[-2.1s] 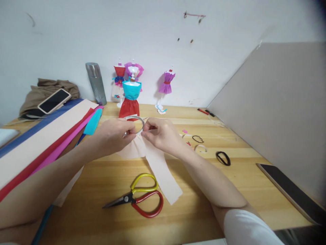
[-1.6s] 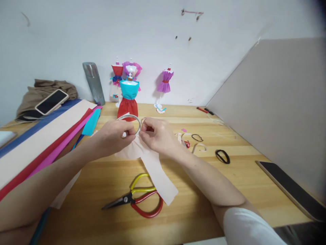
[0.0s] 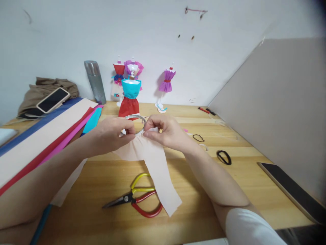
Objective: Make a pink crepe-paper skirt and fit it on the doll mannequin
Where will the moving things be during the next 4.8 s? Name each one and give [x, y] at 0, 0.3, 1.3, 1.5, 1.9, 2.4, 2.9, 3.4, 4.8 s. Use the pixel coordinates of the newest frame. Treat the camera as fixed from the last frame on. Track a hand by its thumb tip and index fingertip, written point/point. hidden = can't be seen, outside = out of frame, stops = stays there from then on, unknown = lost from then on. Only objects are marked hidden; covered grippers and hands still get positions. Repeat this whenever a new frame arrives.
pale pink crepe-paper strip: [153, 158] [155, 158] [150, 159] [153, 160] [150, 159] [150, 158] [151, 156] [151, 156] [149, 150]
right hand: [145, 132]/[147, 134] [146, 133]/[149, 134] [147, 132]/[151, 134] [145, 132]/[151, 133] [148, 130]/[152, 126] [149, 131]/[155, 130] [146, 133]/[150, 137] [146, 133]/[151, 133] [148, 132]/[153, 132]

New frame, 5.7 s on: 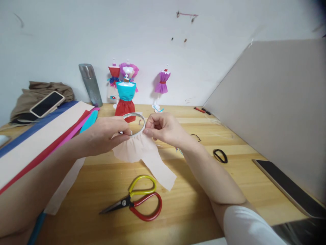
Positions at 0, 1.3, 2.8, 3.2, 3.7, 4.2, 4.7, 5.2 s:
pale pink crepe-paper strip: [147, 151] [145, 137] [136, 130] [133, 130] [133, 133] [132, 133] [138, 148] [138, 148]
thin white tape roll: [133, 124] [122, 108] [115, 102] [113, 99] [118, 105] [121, 107] [130, 119] [131, 122]
left hand: [128, 133]/[124, 139] [120, 119]/[117, 125] [112, 115]/[110, 120] [111, 117]/[111, 120] [116, 120]/[114, 126] [118, 119]/[116, 125] [127, 129]/[122, 134] [129, 132]/[124, 138]
right hand: [143, 133]/[149, 132] [154, 149]/[153, 148] [150, 137]/[148, 135] [143, 205]/[143, 202] [134, 140]/[130, 120] [131, 145]/[129, 133] [136, 133]/[136, 106] [135, 133]/[131, 113]

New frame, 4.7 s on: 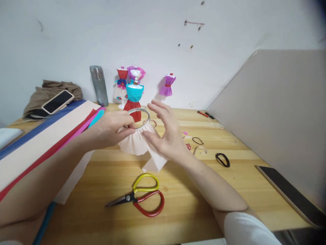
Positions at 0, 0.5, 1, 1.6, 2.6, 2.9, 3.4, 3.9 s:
pale pink crepe-paper strip: [146, 145] [145, 146] [149, 146] [151, 158] [153, 159] [152, 159] [151, 158] [147, 169]
thin white tape roll: [138, 118] [139, 122] [139, 123] [143, 135] [143, 139] [142, 138] [138, 137] [140, 136]
left hand: [136, 127]/[130, 132] [136, 130]/[132, 135] [137, 131]/[133, 134] [137, 140]/[134, 143] [137, 144]/[136, 146] [139, 140]/[137, 145] [139, 126]/[138, 140] [137, 142]/[137, 148]
right hand: [144, 131]/[146, 107] [143, 132]/[141, 112] [154, 121]/[149, 113] [151, 132]/[151, 140] [153, 135]/[152, 142] [153, 134]/[153, 142] [151, 133]/[152, 140] [143, 133]/[148, 142]

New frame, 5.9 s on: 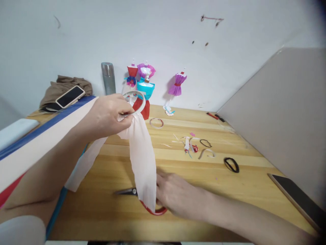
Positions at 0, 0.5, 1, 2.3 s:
pale pink crepe-paper strip: [141, 153] [143, 155] [146, 156] [135, 163]
thin white tape roll: [133, 103] [142, 109] [150, 115] [140, 126]
red and yellow scissors: [137, 193] [165, 196] [203, 158] [162, 156]
right hand: [159, 198]/[150, 196] [179, 199]/[160, 191] [208, 177]/[186, 157] [164, 174]/[151, 164]

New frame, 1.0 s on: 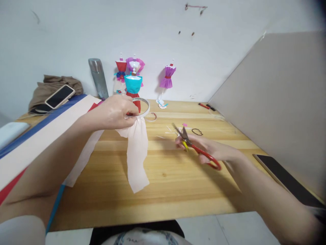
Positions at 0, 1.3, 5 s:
pale pink crepe-paper strip: [137, 147] [128, 155] hidden
thin white tape roll: [138, 108] [131, 120] hidden
red and yellow scissors: [190, 144] [153, 146] [151, 147]
left hand: [130, 116]/[127, 122] [121, 127]/[120, 132] unknown
right hand: [193, 160]/[176, 145] [154, 161]/[144, 155] [152, 162]/[147, 156]

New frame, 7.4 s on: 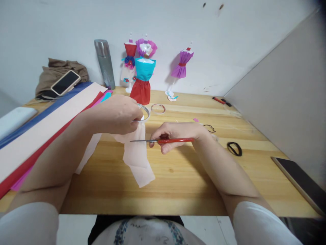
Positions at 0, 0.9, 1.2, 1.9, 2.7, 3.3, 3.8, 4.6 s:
right hand: [162, 159]/[156, 153] [161, 158]/[154, 151] [160, 158]/[151, 151] [161, 159]/[152, 151] [159, 159]/[153, 151] [161, 161]/[151, 153] stops

